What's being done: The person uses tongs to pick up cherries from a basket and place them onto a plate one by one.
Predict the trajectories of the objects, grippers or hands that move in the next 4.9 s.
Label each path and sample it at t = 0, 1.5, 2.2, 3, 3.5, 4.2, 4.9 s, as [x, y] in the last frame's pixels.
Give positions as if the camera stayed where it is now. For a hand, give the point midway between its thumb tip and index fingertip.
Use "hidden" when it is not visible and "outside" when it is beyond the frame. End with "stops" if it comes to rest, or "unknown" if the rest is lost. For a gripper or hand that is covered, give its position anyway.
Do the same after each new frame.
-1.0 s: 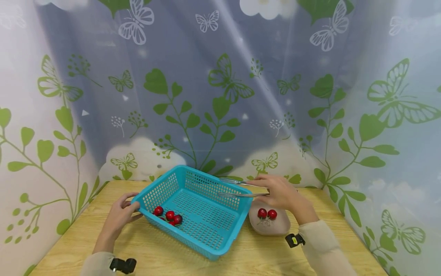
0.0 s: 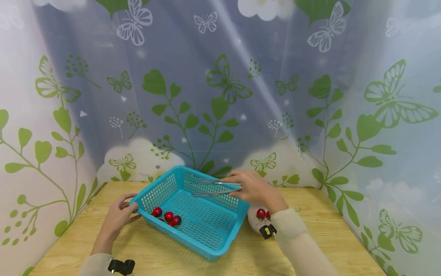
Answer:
metal tongs: [216, 187] [189, 189] [180, 194] [176, 202] [173, 205] stops
right hand: [224, 186] [198, 186] [189, 191] [184, 199] stops

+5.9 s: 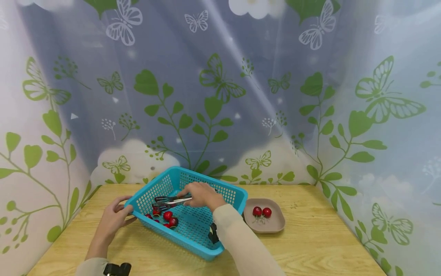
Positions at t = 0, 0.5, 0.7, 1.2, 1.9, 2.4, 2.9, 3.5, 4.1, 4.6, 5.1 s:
metal tongs: [173, 201] [171, 207] [172, 206] [169, 207] [171, 200] [174, 192] [180, 186] [200, 187] [224, 194] [245, 198] [267, 198]
red cherry: [156, 210] [154, 212] [154, 212] [153, 212] [153, 205] [156, 195] [158, 189] [175, 189] [198, 194] [218, 195] [240, 193]
right hand: [182, 198] [181, 203] [181, 203] [179, 204] [180, 197] [184, 190] [190, 184] [209, 186] [231, 194] [251, 199] [271, 198]

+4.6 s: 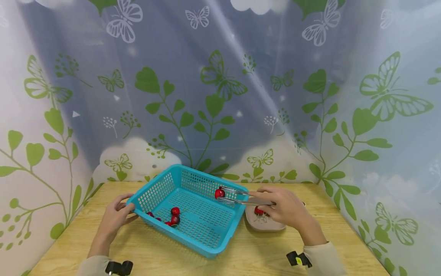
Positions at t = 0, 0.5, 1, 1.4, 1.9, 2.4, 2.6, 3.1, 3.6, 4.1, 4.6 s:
metal tongs: [246, 196] [269, 197] [277, 199] [283, 203] [282, 208] [281, 213] [280, 215] [280, 217] [282, 213] [282, 208] [279, 204]
red cherry: [219, 194] [241, 191] [251, 194] [257, 199] [258, 206] [259, 213] [259, 215] [259, 217] stops
right hand: [253, 198] [273, 197] [282, 199] [287, 202] [286, 207] [285, 213] [284, 215] [283, 216] [286, 212] [286, 208] [282, 204]

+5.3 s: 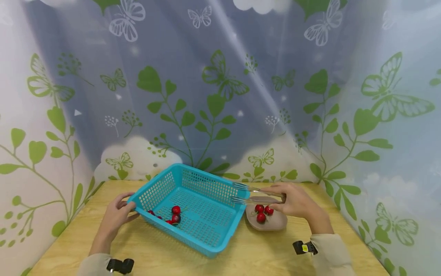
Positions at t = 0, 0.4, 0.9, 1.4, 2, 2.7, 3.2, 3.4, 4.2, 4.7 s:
metal tongs: [259, 195] [244, 192] [224, 190] [207, 185] [190, 191] [175, 198] [170, 201] [169, 203] [169, 203] [170, 207]
right hand: [262, 195] [249, 191] [232, 188] [216, 182] [200, 186] [187, 193] [182, 197] [181, 198] [181, 199] [180, 202]

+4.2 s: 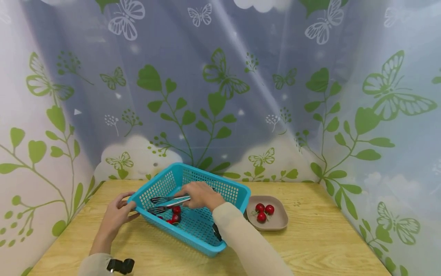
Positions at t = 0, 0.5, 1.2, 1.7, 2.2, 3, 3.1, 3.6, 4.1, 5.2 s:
metal tongs: [170, 202] [170, 206] [171, 206] [171, 206] [170, 203] [175, 190] [175, 188] [189, 184] [213, 185] [268, 194]
red cherry: [152, 212] [153, 211] [153, 211] [152, 211] [152, 208] [152, 192] [153, 191] [164, 186] [187, 185] [241, 189]
right hand: [181, 198] [181, 202] [180, 202] [180, 202] [181, 198] [186, 186] [186, 185] [199, 182] [220, 184] [270, 194]

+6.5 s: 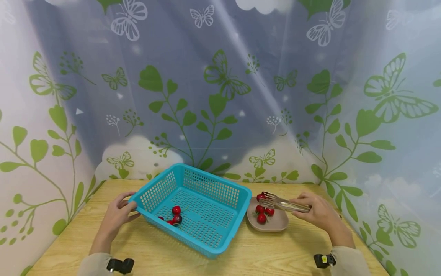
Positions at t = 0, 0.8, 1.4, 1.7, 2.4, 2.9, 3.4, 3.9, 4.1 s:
metal tongs: [285, 203] [288, 210] [286, 205] [284, 201] [278, 196] [264, 192] [241, 188] [222, 189] [218, 188]
red cherry: [261, 198] [265, 211] stops
right hand: [287, 203] [289, 209] [287, 204] [285, 202] [280, 197] [267, 193] [245, 189] [229, 187] [225, 187]

